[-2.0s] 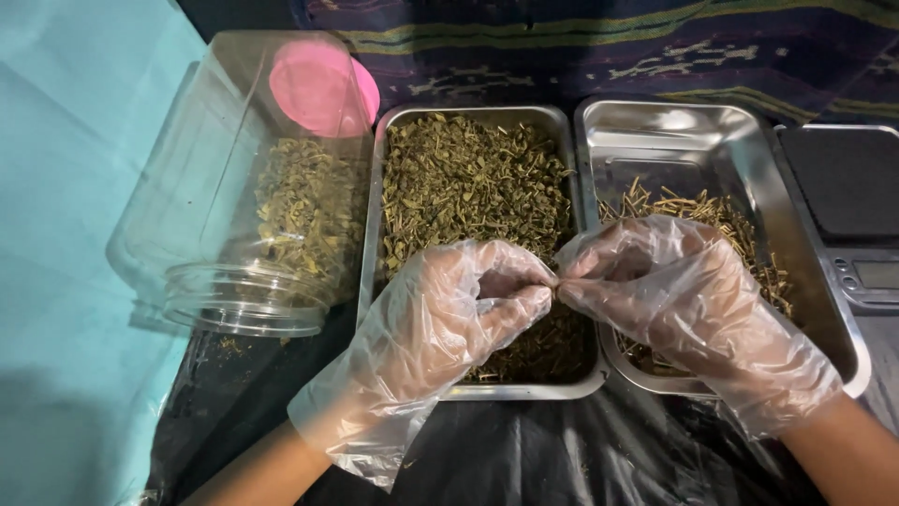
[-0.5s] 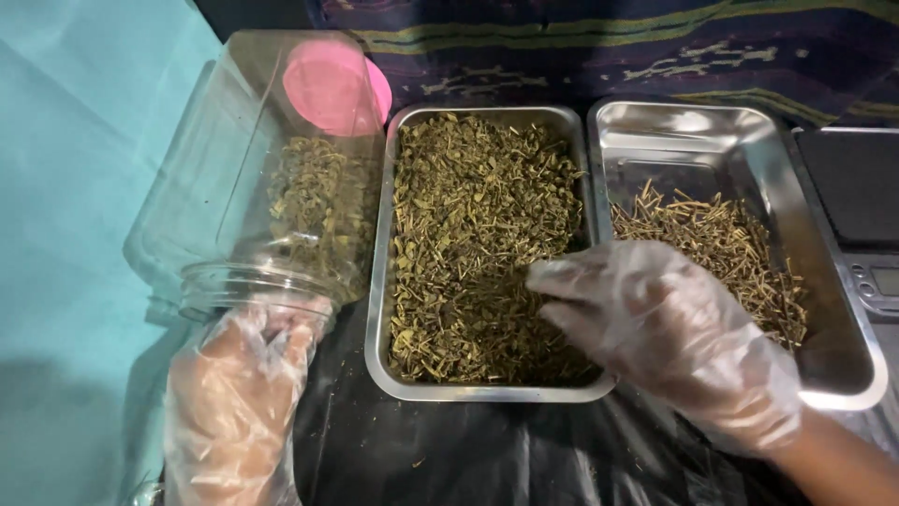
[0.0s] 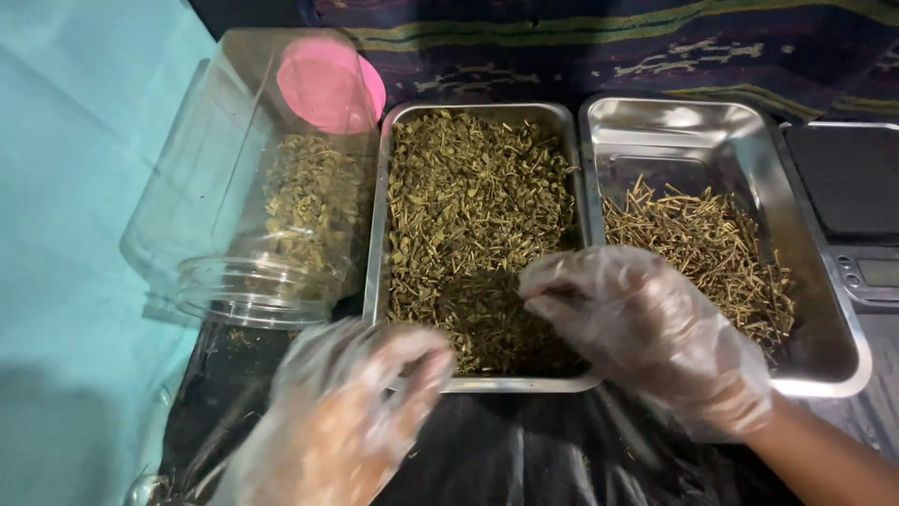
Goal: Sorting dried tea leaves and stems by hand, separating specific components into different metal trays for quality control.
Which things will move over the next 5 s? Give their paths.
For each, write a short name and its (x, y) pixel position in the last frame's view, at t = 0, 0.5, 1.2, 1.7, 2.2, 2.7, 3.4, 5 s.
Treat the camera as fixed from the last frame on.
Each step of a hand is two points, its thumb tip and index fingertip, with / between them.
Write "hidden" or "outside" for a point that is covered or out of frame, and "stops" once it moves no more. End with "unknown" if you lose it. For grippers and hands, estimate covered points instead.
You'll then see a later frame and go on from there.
left hand: (438, 367)/(430, 358) (538, 315)/(541, 284) (229, 339)/(243, 322) (438, 353)/(420, 347) (504, 207)/(519, 184) (495, 226)/(487, 227) (491, 214)/(486, 233) (463, 214)/(490, 223)
right hand: (534, 303)/(521, 296) (552, 303)/(553, 307) (586, 257)/(596, 258) (566, 294)/(563, 245) (601, 302)/(506, 256) (569, 250)/(598, 241) (624, 199)/(561, 239) (632, 275)/(624, 267)

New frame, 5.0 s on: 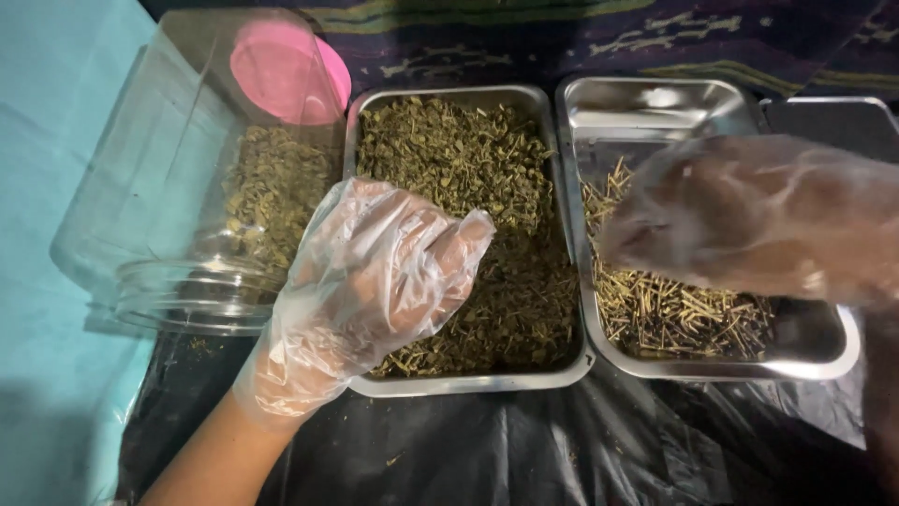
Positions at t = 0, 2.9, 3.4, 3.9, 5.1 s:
pinch of dried tea leaves: hidden (518, 256) (524, 252) (524, 249) (505, 241)
left hand: (432, 213)/(455, 224) (482, 250)/(477, 269) (466, 232)/(462, 257) (475, 262)/(489, 257) (500, 256)/(482, 242)
right hand: (615, 269)/(607, 260) (582, 198)/(538, 220) (662, 183)/(590, 197) (545, 247)/(529, 248) (566, 225)/(550, 184)

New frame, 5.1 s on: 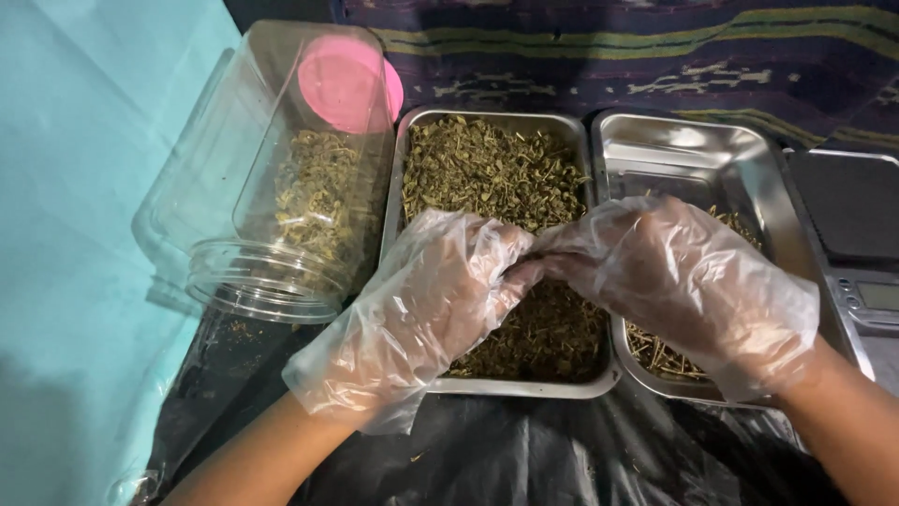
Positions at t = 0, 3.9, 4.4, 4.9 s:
pinch of dried tea leaves: (535, 256) (528, 280) hidden hidden
left hand: (534, 267)/(518, 253) (535, 291)/(521, 267) (503, 259)/(507, 255) (496, 213)/(504, 194)
right hand: (591, 247)/(580, 207) (547, 269)/(535, 270) (552, 295)/(543, 290) (519, 307)/(502, 287)

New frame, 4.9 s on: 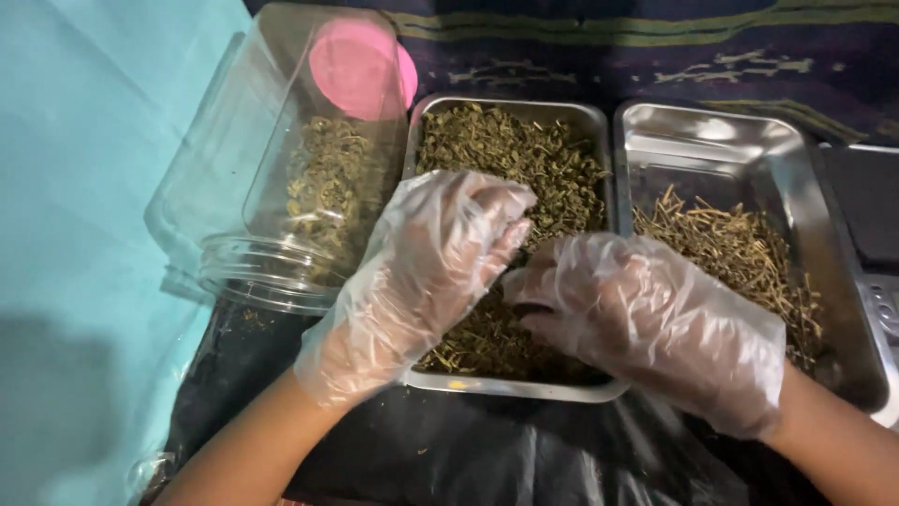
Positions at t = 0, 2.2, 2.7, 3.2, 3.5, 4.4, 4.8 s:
left hand: (511, 212)/(521, 193) (316, 295)/(299, 285) (290, 327)/(309, 333) (526, 220)/(546, 192) (505, 208)/(537, 181) (512, 292)/(518, 259) (540, 246)/(511, 240)
right hand: (533, 310)/(516, 288) (632, 193)/(586, 208) (627, 313)/(621, 303) (672, 307)/(630, 270) (551, 349)/(507, 275) (647, 224)/(541, 232) (726, 275)/(633, 231)

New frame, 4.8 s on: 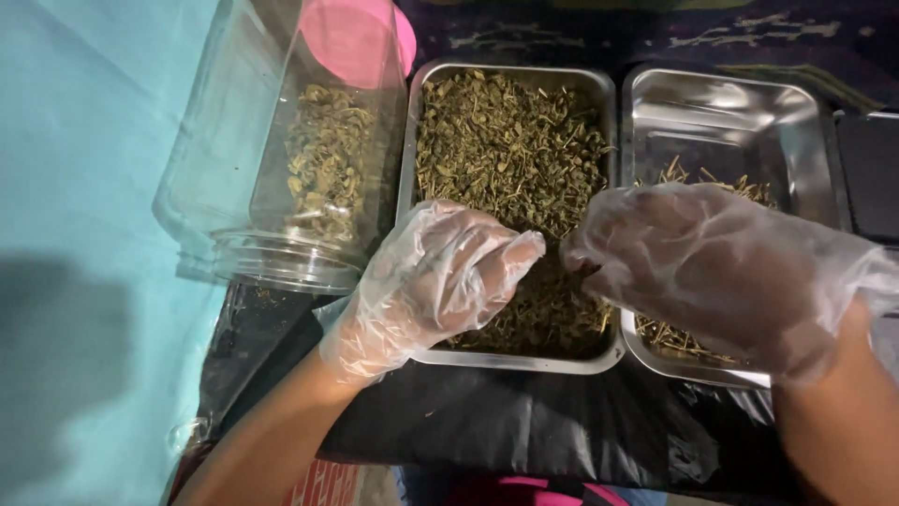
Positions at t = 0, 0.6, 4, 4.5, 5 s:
left hand: (539, 243)/(511, 243) (544, 270)/(528, 245) (520, 237)/(530, 223) (498, 230)/(520, 213) (487, 223)/(515, 199)
right hand: (716, 302)/(631, 251) (628, 189)/(587, 217) (636, 241)/(609, 199) (562, 222)/(537, 193) (585, 178)/(499, 197)

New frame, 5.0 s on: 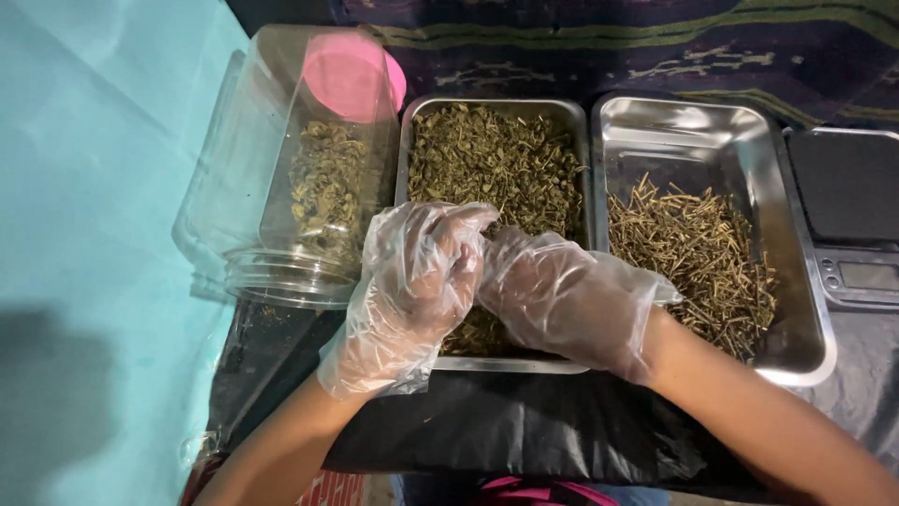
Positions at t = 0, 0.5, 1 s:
right hand: (553, 193)/(479, 214) (595, 205)/(511, 233) (649, 155)/(557, 206)

